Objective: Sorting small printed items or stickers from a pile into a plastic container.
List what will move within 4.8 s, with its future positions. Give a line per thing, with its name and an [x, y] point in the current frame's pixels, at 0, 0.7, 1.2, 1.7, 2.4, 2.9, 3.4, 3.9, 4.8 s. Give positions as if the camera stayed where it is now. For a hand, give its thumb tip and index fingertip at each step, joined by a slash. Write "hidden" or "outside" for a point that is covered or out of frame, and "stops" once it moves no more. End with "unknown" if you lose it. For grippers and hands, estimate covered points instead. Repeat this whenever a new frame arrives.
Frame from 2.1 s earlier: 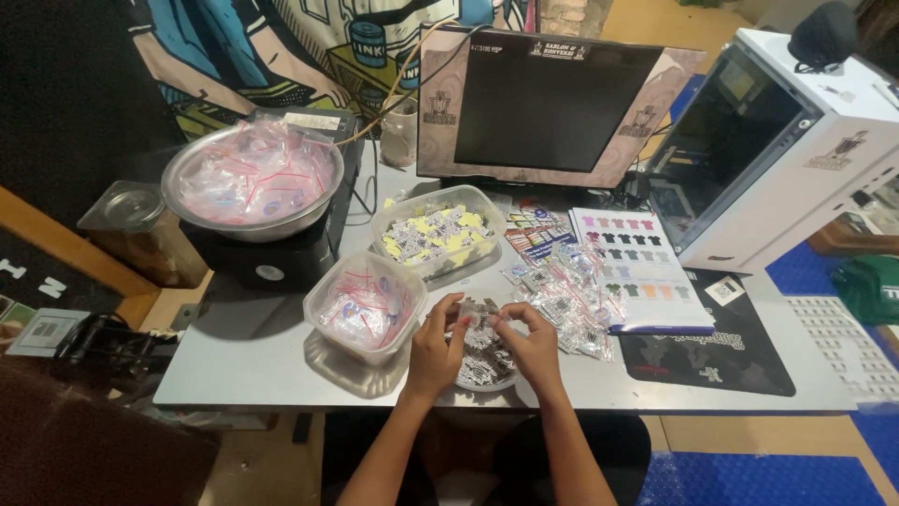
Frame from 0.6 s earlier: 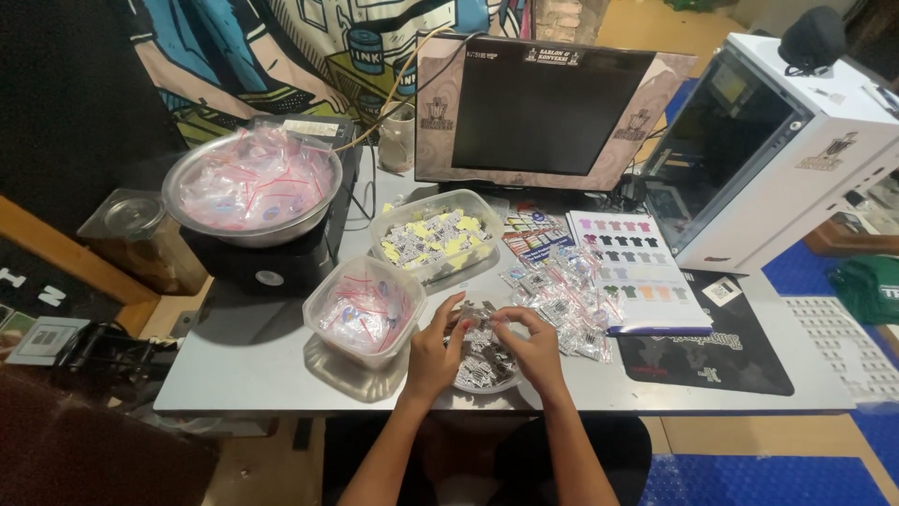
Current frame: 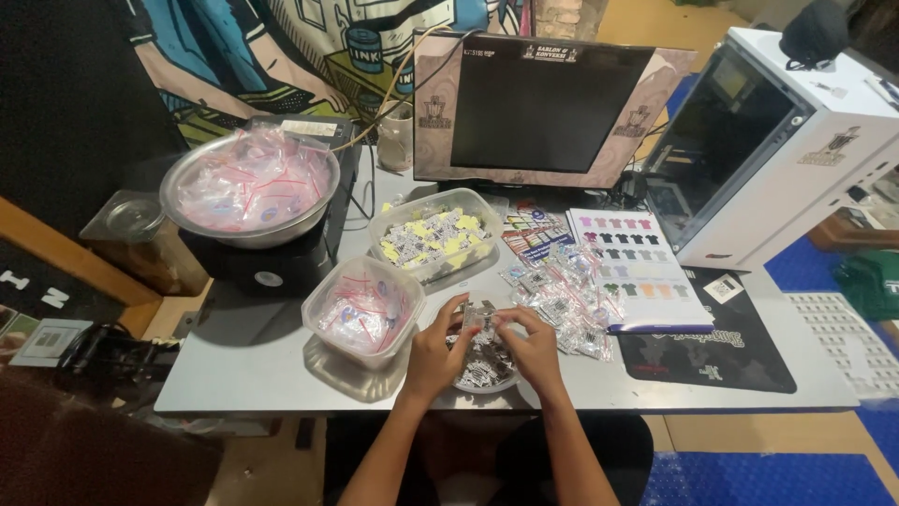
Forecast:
left hand: [473, 325]/[466, 295] [472, 326]/[466, 294] [463, 320]/[470, 302] [497, 342]/[494, 303] [480, 329]/[462, 294] [483, 330]/[465, 294] [488, 336]/[475, 299] [495, 336]/[481, 297] [494, 341]/[485, 308]
right hand: [493, 326]/[492, 318] [492, 333]/[491, 322] [490, 322]/[488, 319] [491, 317]/[486, 316] [485, 333]/[477, 323] [490, 328]/[482, 313] [501, 316]/[495, 309] [511, 310]/[504, 309] [509, 312]/[515, 309]

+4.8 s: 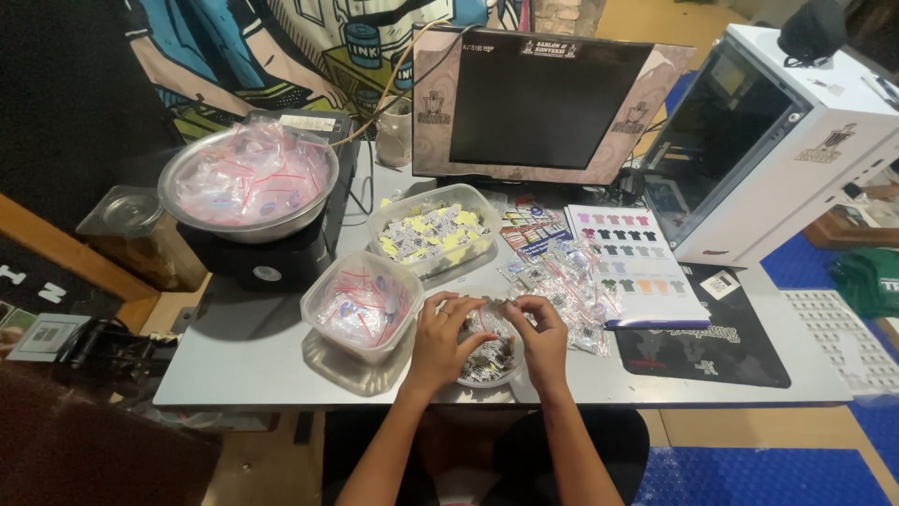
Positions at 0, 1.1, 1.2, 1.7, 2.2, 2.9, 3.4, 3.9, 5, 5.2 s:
small clear zip bag with stickers: [492, 316] [487, 321] [487, 320] [491, 323] [482, 329] [481, 318] [477, 329] stops
left hand: [493, 336]/[484, 302] [494, 340]/[493, 306] [494, 342]/[493, 307] [494, 343]/[498, 311] [482, 325]/[481, 323] [476, 321]/[475, 298] [476, 320]/[468, 306] [465, 312]/[462, 292] [467, 315]/[466, 317] [468, 314]/[468, 307]
right hand: [507, 307]/[514, 304] [487, 325]/[495, 318] [485, 329]/[494, 320] [485, 335]/[499, 312] [482, 336]/[495, 316] [481, 331]/[493, 315] [484, 338]/[485, 325] [488, 326]/[496, 320] [482, 330]/[483, 320] [487, 326]/[487, 318]

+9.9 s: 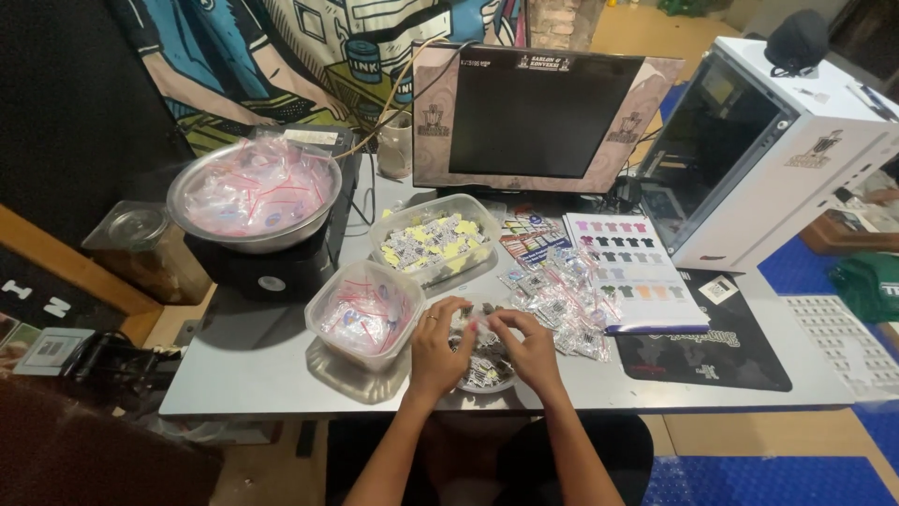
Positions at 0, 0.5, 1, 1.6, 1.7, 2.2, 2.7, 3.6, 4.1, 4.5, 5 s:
small clear zip bag with stickers: [482, 330] [478, 335] [478, 336] [479, 336] [478, 337] [479, 335] [495, 315] hidden hidden hidden hidden
small clear zip bag: hidden hidden hidden hidden hidden hidden hidden hidden hidden [368, 326] [478, 333]
left hand: [472, 323]/[470, 309] [475, 323]/[468, 330] [476, 322]/[470, 322] [474, 322]/[466, 328] [474, 323]/[468, 328] [474, 324]/[471, 331] [478, 322]/[469, 311] [476, 365]/[471, 341] [464, 370]/[460, 352] [396, 339]/[387, 341] [476, 330]/[473, 324]
right hand: [490, 322]/[489, 319] [481, 331]/[486, 327] [484, 330]/[487, 325] [482, 333]/[486, 329] [483, 333]/[486, 330] [477, 338]/[480, 330] [508, 312]/[509, 304] [515, 308]/[528, 287] [529, 303]/[535, 277] [542, 301]/[542, 286] [518, 319]/[514, 315]

